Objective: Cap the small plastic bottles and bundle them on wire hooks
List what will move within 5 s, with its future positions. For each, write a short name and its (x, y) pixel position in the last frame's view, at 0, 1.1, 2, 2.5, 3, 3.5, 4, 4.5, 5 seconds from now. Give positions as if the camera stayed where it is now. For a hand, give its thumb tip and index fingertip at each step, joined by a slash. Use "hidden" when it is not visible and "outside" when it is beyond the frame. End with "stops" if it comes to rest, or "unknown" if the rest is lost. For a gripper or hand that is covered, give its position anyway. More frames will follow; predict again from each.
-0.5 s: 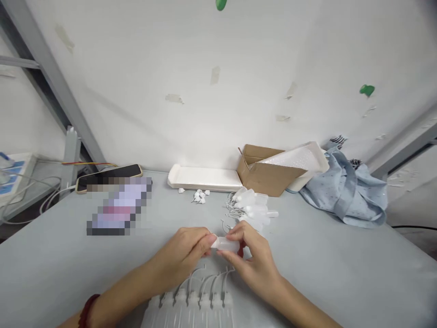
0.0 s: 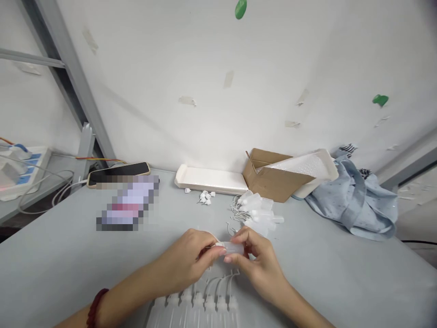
translucent plastic bottle with white cap: (232, 248) (232, 247) (231, 246) (240, 229) (260, 214) (258, 218) (257, 224) (259, 231) (259, 231)
small white needle cap: (187, 190) (187, 190) (187, 190) (187, 190) (183, 196) (179, 201) (176, 205) (183, 220) (189, 225)
left hand: (221, 245)/(210, 268) (222, 242)/(216, 261) (222, 246)/(213, 262) (202, 223)/(211, 218) (182, 199)/(193, 192) (187, 201)/(191, 202) (176, 208)/(177, 202) (187, 219)/(182, 223) (196, 225)/(186, 228)
right hand: (226, 253)/(233, 250) (232, 236)/(232, 255) (229, 246)/(223, 253) (241, 228)/(235, 234) (258, 212)/(250, 214) (257, 220)/(253, 216) (254, 226)/(248, 221) (250, 327)/outside (246, 315)/outside

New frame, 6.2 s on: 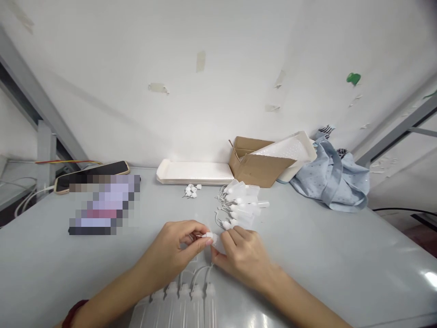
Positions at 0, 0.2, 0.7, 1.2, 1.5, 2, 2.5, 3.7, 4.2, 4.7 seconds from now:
small white needle cap: (208, 236) (207, 238) (202, 238) (202, 241) (207, 238) (202, 242) (202, 240) (203, 243) (205, 235) (205, 244)
left hand: (211, 238)/(210, 241) (212, 236)/(206, 245) (205, 242)/(205, 248) (206, 233)/(204, 246) (207, 235)/(201, 248) (209, 229)/(186, 259) (205, 243)/(205, 243) (209, 234)/(203, 252) (208, 235)/(206, 242) (206, 244)/(198, 260)
right hand: (219, 241)/(224, 250) (221, 241)/(219, 242) (209, 246)/(211, 242) (209, 250)/(212, 244) (212, 246)/(215, 242) (209, 247)/(212, 244) (210, 247)/(213, 242) (211, 245)/(212, 240) (213, 241)/(213, 236) (213, 246)/(213, 244)

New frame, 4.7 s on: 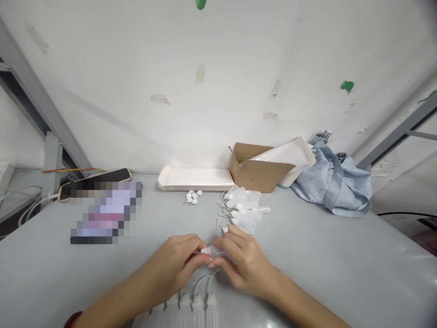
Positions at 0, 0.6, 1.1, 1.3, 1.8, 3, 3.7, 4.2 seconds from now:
translucent plastic bottle with tether: (217, 252) (218, 251) (217, 253) (218, 260) (227, 231) (246, 204) (246, 204) hidden
small white needle cap: (206, 251) (206, 251) (205, 253) (209, 261) (217, 228) hidden hidden hidden
small white needle cap: hidden hidden hidden hidden hidden (200, 209) (201, 212) (197, 217)
left hand: (206, 252)/(198, 269) (209, 252)/(194, 282) (206, 255)/(192, 275) (210, 261)/(187, 282) (193, 231)/(198, 225) (193, 223)/(203, 214) (195, 228)/(205, 219) (192, 228)/(196, 227)
right hand: (214, 254)/(214, 252) (216, 254)/(211, 253) (214, 254)/(214, 261) (215, 240)/(232, 264) (227, 218)/(235, 243) (254, 191)/(249, 182) (255, 197)/(255, 198) (211, 317)/outside

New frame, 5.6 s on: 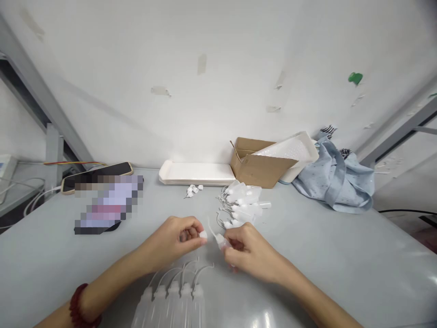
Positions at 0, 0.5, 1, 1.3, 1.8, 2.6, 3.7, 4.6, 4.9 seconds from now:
translucent plastic bottle with tether: (226, 247) (224, 249) (230, 254) (230, 256) (220, 239) (217, 237) (219, 232) (219, 231) (218, 235)
small white needle cap: (203, 235) (211, 245) (213, 251) (215, 252) (207, 238) (205, 237) (206, 236) (207, 230) (208, 234)
left hand: (207, 238)/(202, 240) (213, 248)/(209, 254) (215, 259)/(214, 257) (216, 252)/(209, 271) (211, 243)/(209, 250) (208, 237)/(198, 260) (210, 235)/(201, 258) (209, 230)/(202, 250) (205, 235)/(202, 253)
right hand: (225, 250)/(236, 261) (220, 247)/(227, 264) (225, 250)/(229, 265) (225, 252)/(230, 268) (218, 232)/(218, 244) (217, 226)/(212, 239) (220, 228)/(218, 238) (221, 237)/(212, 227) (217, 230)/(221, 249)

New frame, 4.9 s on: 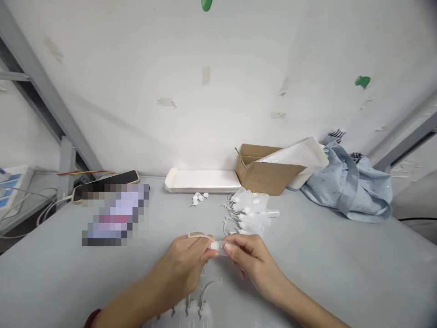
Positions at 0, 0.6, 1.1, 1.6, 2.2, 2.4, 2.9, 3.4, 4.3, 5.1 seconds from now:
translucent plastic bottle with tether: (225, 248) (252, 211) (254, 211) (255, 205) (255, 208) (255, 208) (255, 208) hidden hidden hidden
translucent plastic bottle with tether: (206, 317) (206, 317) (206, 317) (206, 317) (206, 317) (206, 317) outside (229, 249) (227, 257) (227, 257)
small white needle cap: (214, 246) (240, 206) (239, 209) hidden hidden hidden hidden hidden hidden hidden
small white needle cap: hidden hidden hidden (199, 214) (198, 212) (197, 213) (198, 220) (209, 241) (214, 250) (214, 252)
left hand: (212, 247)/(209, 267) (195, 216)/(199, 211) (195, 217)/(202, 210) (197, 222)/(206, 219) (195, 222)/(204, 219) (194, 222)/(204, 219) (199, 224)/(204, 224) (212, 235)/(210, 237) (215, 246)/(215, 253) (215, 248)/(213, 255)
right hand: (224, 242)/(229, 263) (251, 211)/(246, 207) (251, 207)/(248, 205) (266, 196)/(258, 187) (266, 197)/(263, 190) (240, 233)/(247, 244) outside (226, 255)/(240, 261) (223, 259)/(231, 260) (222, 259)/(228, 262)

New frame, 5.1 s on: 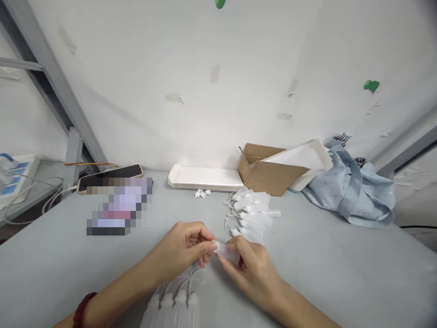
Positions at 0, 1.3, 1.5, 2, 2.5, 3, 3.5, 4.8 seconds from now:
translucent plastic bottle with tether: (229, 253) (227, 246) (229, 245) (227, 247) (226, 244) (226, 244) (224, 246) (253, 211)
small white needle cap: (216, 247) (214, 239) (214, 239) (216, 249) (215, 242) (216, 242) (213, 245) (241, 208)
left hand: (217, 243)/(216, 250) (215, 239)/(213, 241) (217, 241)/(214, 250) (216, 252)/(215, 262) (219, 238)/(207, 265) (217, 245)/(216, 255) (214, 243)/(209, 259) (204, 212)/(206, 205)
right hand: (224, 254)/(229, 258) (220, 249)/(231, 248) (220, 249)/(229, 248) (226, 235)/(235, 252) (223, 249)/(220, 243) (225, 239)/(221, 255) (225, 245)/(220, 254) (251, 214)/(250, 207)

